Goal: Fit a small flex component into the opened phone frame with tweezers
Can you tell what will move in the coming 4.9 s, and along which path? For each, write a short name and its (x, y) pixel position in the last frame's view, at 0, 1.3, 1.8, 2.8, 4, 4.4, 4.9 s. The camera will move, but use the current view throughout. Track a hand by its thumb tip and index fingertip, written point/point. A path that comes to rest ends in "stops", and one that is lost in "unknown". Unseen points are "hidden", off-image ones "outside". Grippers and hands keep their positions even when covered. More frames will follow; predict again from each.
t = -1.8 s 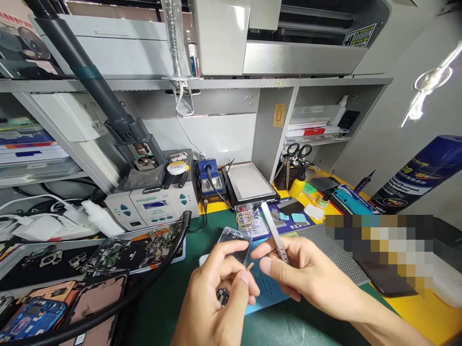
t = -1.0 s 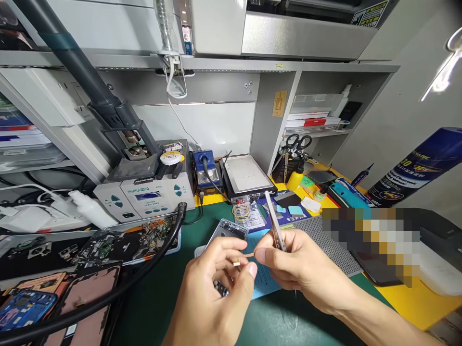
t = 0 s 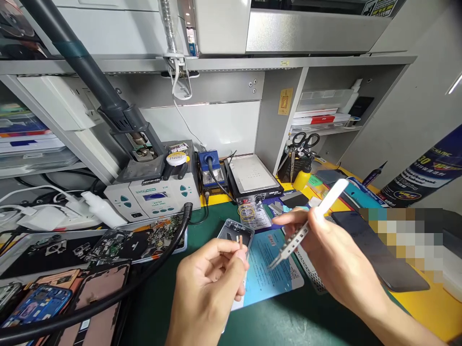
metal tweezers: (303, 231) (325, 250) (331, 257) (330, 259) (340, 261) stops
left hand: (245, 248)/(246, 263) (241, 251)/(246, 249) (240, 247)/(244, 252) stops
right hand: (306, 210)/(275, 224) (279, 251)/(272, 246) (280, 257)/(273, 251) (284, 257)/(279, 254) stops

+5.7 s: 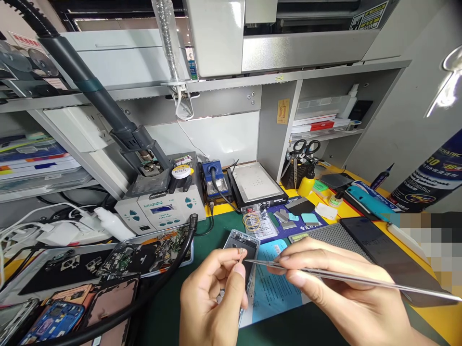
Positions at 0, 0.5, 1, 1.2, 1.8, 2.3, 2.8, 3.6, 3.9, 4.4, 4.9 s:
metal tweezers: (345, 278) (344, 273) (342, 273) (340, 272) (337, 269) (330, 261) (316, 240) (306, 245) (306, 247) (311, 246) (325, 220)
small flex component: (241, 257) (242, 257) (242, 258) (242, 258) (242, 258) (246, 256) (251, 254) (250, 262) (247, 264) (246, 282) hidden
left hand: (245, 259)/(247, 259) (243, 260)/(248, 259) (244, 261)/(249, 263) (244, 263)/(249, 263) (244, 262)/(250, 262) (247, 262)/(248, 240) (246, 264)/(255, 263) (248, 269)/(256, 273) (248, 266)/(256, 274) (251, 267)/(259, 277) (267, 287)/(270, 304)
right hand: (290, 278)/(280, 271) (287, 271)/(280, 264) (288, 270)/(279, 266) (289, 272)/(280, 268) (287, 270)/(280, 270) (289, 267)/(285, 269) (285, 243)/(282, 246) (284, 249)/(276, 250) (284, 252)/(277, 255) (291, 249)/(284, 252) (303, 220)/(293, 221)

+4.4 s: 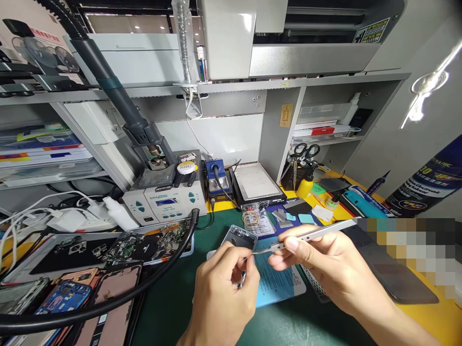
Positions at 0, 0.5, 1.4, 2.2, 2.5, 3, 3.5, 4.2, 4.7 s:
metal tweezers: (305, 237) (319, 216) (313, 218) (314, 221) (317, 220) (315, 221) (325, 224) (325, 224) (323, 228)
small flex component: (244, 270) hidden hidden hidden hidden hidden hidden hidden (278, 337)
tiny pinkish backing strip: hidden (264, 236) (259, 238) (261, 244) (263, 242) (261, 244) (269, 249) (269, 248) (268, 255)
left hand: (249, 257)/(256, 267) (263, 276)/(265, 292) (268, 294)/(279, 315) (271, 292)/(273, 301) (279, 309)/(273, 322) (256, 325)/(261, 317) (256, 331)/(261, 309) (264, 334)/(264, 312) (258, 323)/(245, 307)
right hand: (286, 239)/(280, 243) (299, 215)/(290, 217) (290, 216)/(284, 219) (289, 218)/(286, 224) (293, 218)/(289, 222) (290, 219)/(287, 223) (305, 226)/(291, 226) (306, 225)/(293, 225) (304, 231)/(290, 229)

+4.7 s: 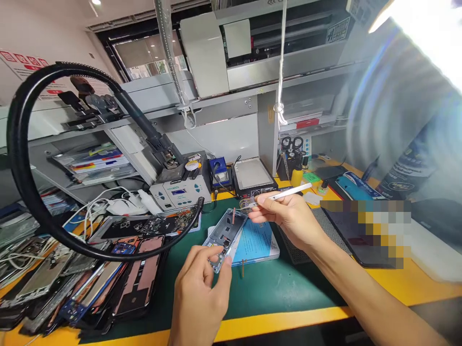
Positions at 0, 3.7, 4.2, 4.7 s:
metal tweezers: (273, 198) hidden (258, 235) (258, 235)

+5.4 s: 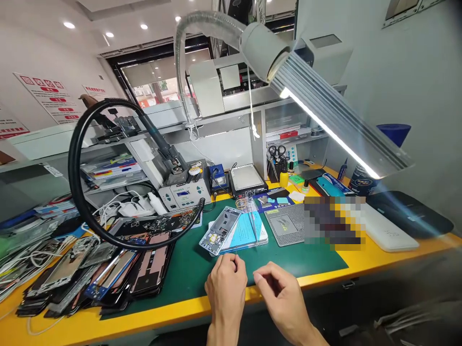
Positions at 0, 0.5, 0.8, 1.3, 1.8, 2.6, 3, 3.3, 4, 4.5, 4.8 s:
small flex component: (238, 261) (240, 269) (238, 291) (222, 298) (222, 304) (237, 256) (230, 219) (232, 209) hidden hidden hidden
left hand: (241, 259)/(235, 256) (244, 276)/(242, 292) (242, 309)/(238, 315) (217, 303)/(220, 319) (218, 309)/(216, 319) (217, 267)/(216, 262) (214, 249)/(206, 230) (211, 246)/(201, 222) (203, 251)/(191, 216) (201, 243)/(180, 208) (200, 243)/(178, 206)
right hand: (255, 273)/(254, 286) (249, 270)/(247, 275) (238, 284)/(241, 295) (230, 290)/(235, 301) (227, 297)/(234, 306) (251, 257)/(247, 261) (231, 215)/(233, 216) (236, 208)/(236, 207) (239, 201)/(242, 206) (246, 200)/(249, 206) (248, 200)/(251, 206)

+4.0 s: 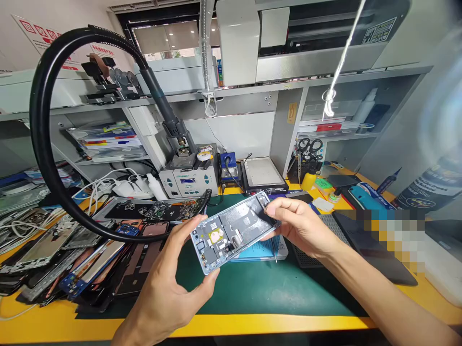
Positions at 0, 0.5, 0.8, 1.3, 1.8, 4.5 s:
opened light-blue phone frame: (234, 232) (238, 234) (239, 236) (239, 239) (239, 244) (245, 260)
left hand: (209, 266)/(197, 219) (210, 264)/(186, 212) (208, 263)/(182, 209) (209, 264)/(180, 207) (219, 267)/(175, 208) (229, 263)/(216, 233)
right hand: (267, 209)/(268, 215) (281, 212)/(284, 220) (285, 214)/(288, 223) (281, 214)/(285, 224) (278, 217)/(283, 229) (265, 219)/(265, 222)

